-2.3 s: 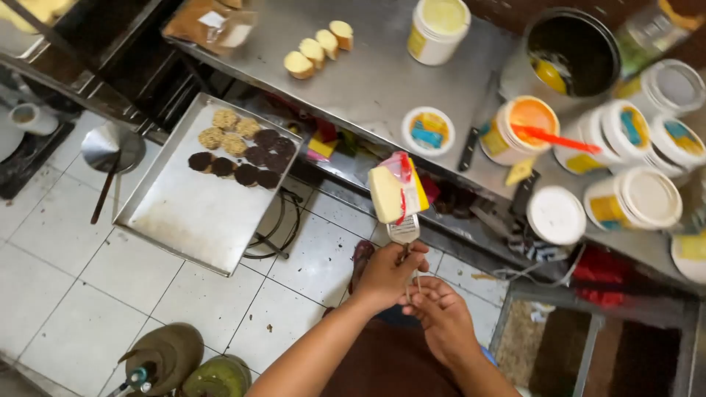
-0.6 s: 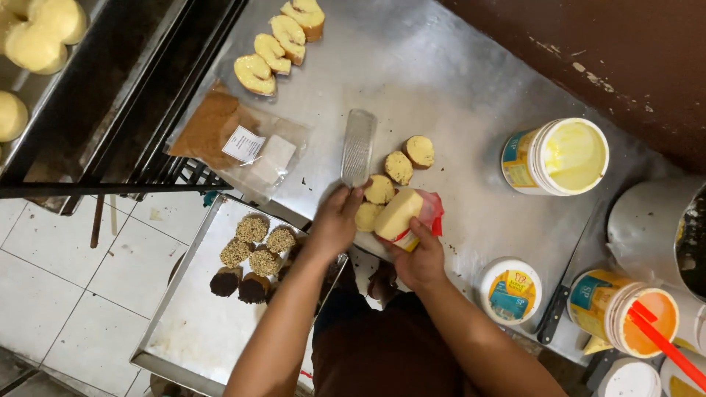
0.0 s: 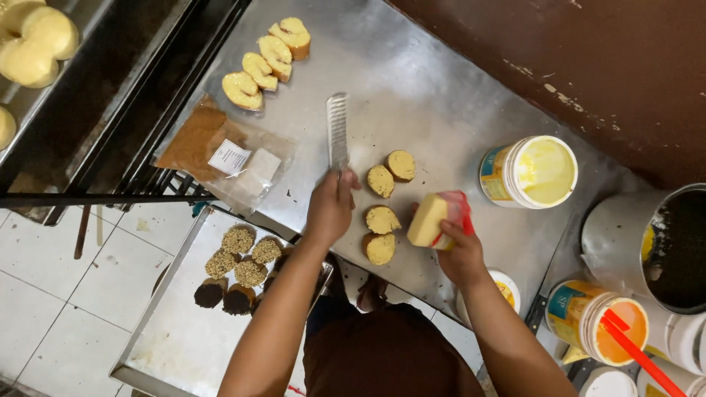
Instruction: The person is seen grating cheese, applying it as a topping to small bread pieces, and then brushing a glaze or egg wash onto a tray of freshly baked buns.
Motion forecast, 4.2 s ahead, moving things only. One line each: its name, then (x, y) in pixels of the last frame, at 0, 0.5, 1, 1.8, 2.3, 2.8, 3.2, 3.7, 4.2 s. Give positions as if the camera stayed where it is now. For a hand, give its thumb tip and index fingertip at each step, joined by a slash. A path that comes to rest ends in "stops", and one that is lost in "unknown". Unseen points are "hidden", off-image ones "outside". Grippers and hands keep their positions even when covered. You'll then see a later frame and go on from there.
cheese block in red and yellow wrapper: (438, 219) (432, 208) (432, 177) (416, 182) (452, 224) (415, 264) (434, 266) (399, 185) (400, 183)
flat metal hand grater: (338, 136) (348, 146) (354, 108) (357, 122) (331, 203) (355, 224) (384, 238) (381, 186) (383, 180)
left hand: (348, 171)/(362, 184) (350, 181)/(360, 194) (361, 146)/(369, 156) (356, 160)/(361, 174) (340, 241)/(356, 259) (357, 255)/(363, 269) (371, 284)/(382, 295) (393, 248)/(391, 238) (398, 240)/(393, 233)
right hand: (439, 221)/(438, 196) (444, 217)/(446, 202) (433, 179)/(437, 162) (418, 188)/(419, 167) (455, 225)/(463, 215) (418, 269)/(420, 249) (439, 268)/(444, 236) (390, 177)/(409, 156) (391, 173)/(411, 154)

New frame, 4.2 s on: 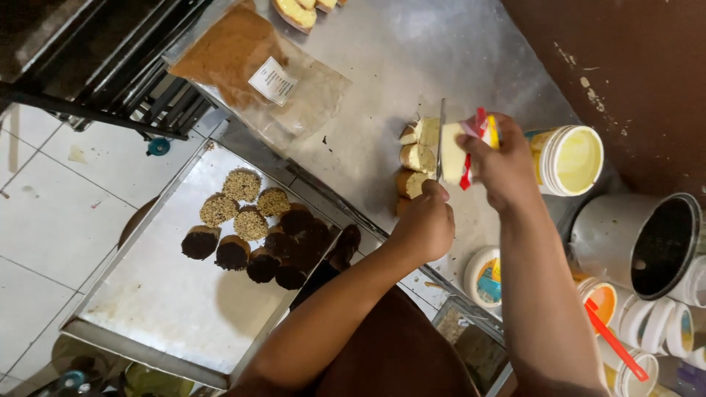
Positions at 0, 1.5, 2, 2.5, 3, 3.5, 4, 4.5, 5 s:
cheese block in red and yellow wrapper: (466, 149) (466, 139) (458, 132) (475, 128) (454, 167) (463, 143) (460, 146) (473, 152) (478, 163)
flat metal hand grater: (440, 143) (440, 142) (433, 136) (450, 141) (430, 166) (436, 164) (436, 163) (443, 175) (443, 191)
left hand: (445, 209)/(440, 201) (450, 213)/(441, 197) (446, 206)/(436, 191) (451, 219)/(451, 198) (436, 236)/(430, 223) (441, 235)/(432, 220) (441, 234)/(439, 219) (442, 247)/(430, 223) (440, 254)/(435, 239)
right hand: (463, 136)/(481, 119) (458, 126)/(477, 108) (451, 119)/(468, 101) (472, 114)/(488, 102) (446, 153)/(465, 137) (457, 128)/(476, 114) (455, 131)/(469, 118) (472, 138)/(492, 126) (478, 151)/(502, 137)

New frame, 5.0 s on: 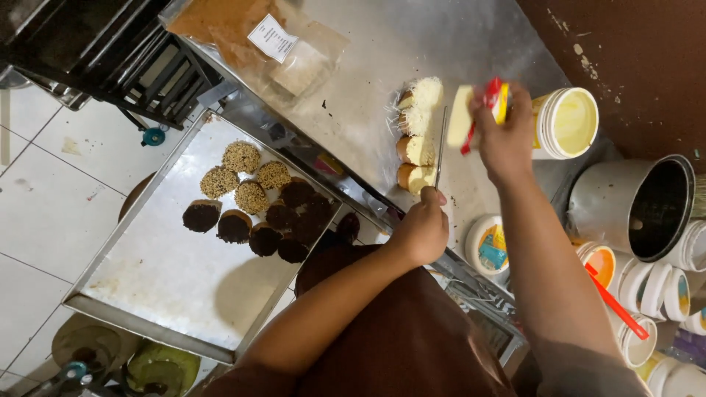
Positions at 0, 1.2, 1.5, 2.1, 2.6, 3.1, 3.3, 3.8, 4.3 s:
cheese block in red and yellow wrapper: (477, 115) (453, 150) (466, 156) (461, 146) (451, 146) (448, 172) (464, 192) (463, 200) (459, 188)
flat metal hand grater: (441, 150) (430, 157) (442, 164) (442, 162) (434, 168) (434, 199) (436, 198) (437, 201) (435, 194)
left hand: (440, 213)/(435, 199) (445, 220)/(441, 210) (451, 226)/(450, 215) (470, 222)/(464, 212) (466, 225)/(460, 216) (465, 255)/(457, 247) (458, 253)/(455, 244) (457, 258)/(455, 250) (458, 252)/(453, 243)
right hand: (476, 101)/(499, 87) (445, 136)/(458, 118) (458, 139)/(474, 122) (454, 131)/(465, 116) (445, 137)/(455, 116) (442, 161)/(453, 140) (458, 180)/(465, 160) (456, 188)/(463, 168) (450, 178)/(459, 156)

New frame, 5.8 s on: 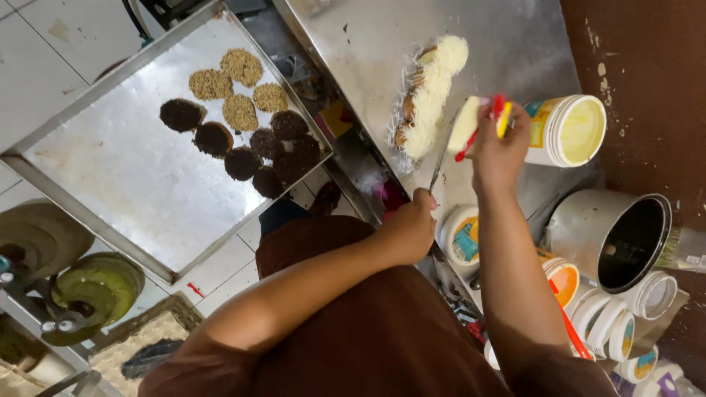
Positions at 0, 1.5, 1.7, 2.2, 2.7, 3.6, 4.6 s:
cheese block in red and yellow wrapper: (477, 125) (513, 42) (484, 71) (472, 119) (491, 67) (502, 150) (555, 183)
flat metal hand grater: (443, 152) (453, 97) (444, 107) (432, 147) (443, 112) (421, 156) (525, 195)
left hand: (430, 218)/(427, 208) (447, 133)/(443, 122) (448, 136)/(444, 128) (428, 192)/(430, 184) (438, 161)/(441, 154) (424, 211)/(428, 207) (406, 191)/(412, 185)
right hand: (487, 113)/(502, 104) (527, 4)/(539, 5) (488, 40)/(502, 36) (480, 91)/(491, 84) (505, 40)/(519, 40) (511, 146)/(545, 131) (570, 211)/(594, 209)

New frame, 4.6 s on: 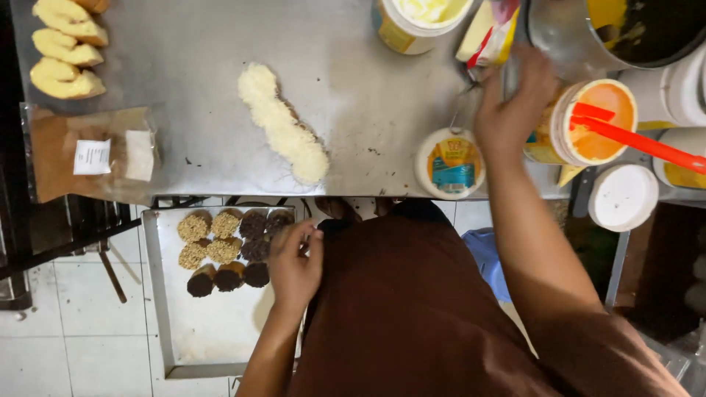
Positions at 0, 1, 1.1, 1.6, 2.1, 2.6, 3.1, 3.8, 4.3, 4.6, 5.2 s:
left hand: (317, 233)/(318, 223) (278, 179)/(275, 176) (268, 171)/(264, 171) (243, 136)/(246, 117) (234, 129)/(222, 93) (235, 130)/(219, 90) (289, 199)/(262, 168) (330, 183)/(263, 177) (332, 146)/(246, 164) (318, 172)/(252, 172) (314, 163)/(254, 160)
right hand: (496, 69)/(517, 42) (298, 155)/(298, 153) (286, 136)/(286, 134) (285, 111)/(266, 106) (260, 84)/(234, 88) (281, 68)/(251, 60) (310, 122)/(301, 121) (319, 115)/(290, 112) (288, 102)/(218, 107) (283, 116)/(221, 113) (298, 125)/(243, 120)

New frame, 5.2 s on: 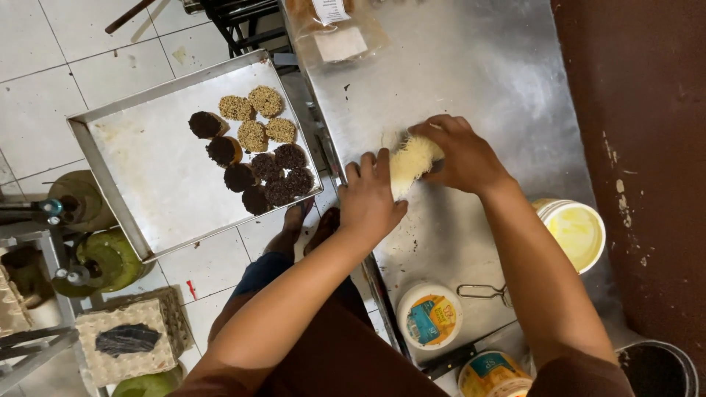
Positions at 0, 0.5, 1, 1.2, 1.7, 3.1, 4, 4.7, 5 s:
row of four small round bread pieces: (409, 164) (408, 174) (206, 167) (129, 144) (126, 115) (193, 180) stops
left hand: (402, 207)/(384, 153) (382, 211)/(378, 163) (173, 203)/(161, 151) (97, 176)/(86, 127) (98, 139)/(93, 103) (160, 168)/(192, 161) (156, 162)/(196, 155) (79, 160)/(96, 148) (140, 244)/(142, 201)
right hand: (427, 180)/(413, 133) (411, 191)/(406, 148) (216, 178)/(195, 131) (133, 153)/(116, 114) (125, 120)/(109, 87) (188, 191)/(210, 175) (185, 198)/(224, 185) (212, 253)/(228, 233) (155, 257)/(175, 234)

